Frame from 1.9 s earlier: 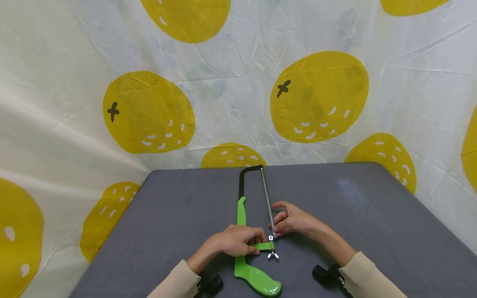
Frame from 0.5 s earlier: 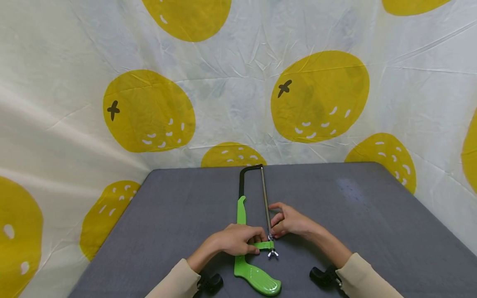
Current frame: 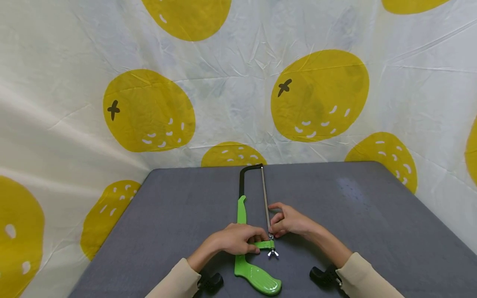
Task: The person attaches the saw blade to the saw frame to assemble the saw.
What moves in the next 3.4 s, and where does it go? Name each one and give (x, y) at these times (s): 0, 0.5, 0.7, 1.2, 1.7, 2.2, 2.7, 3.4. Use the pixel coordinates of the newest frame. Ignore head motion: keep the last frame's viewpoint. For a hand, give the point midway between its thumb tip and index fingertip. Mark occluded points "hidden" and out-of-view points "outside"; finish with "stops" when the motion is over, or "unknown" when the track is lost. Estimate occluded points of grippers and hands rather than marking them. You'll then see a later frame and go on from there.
right hand: (274, 219) (274, 219) (274, 219) (274, 219) (273, 218) (278, 224) (283, 263) (282, 262)

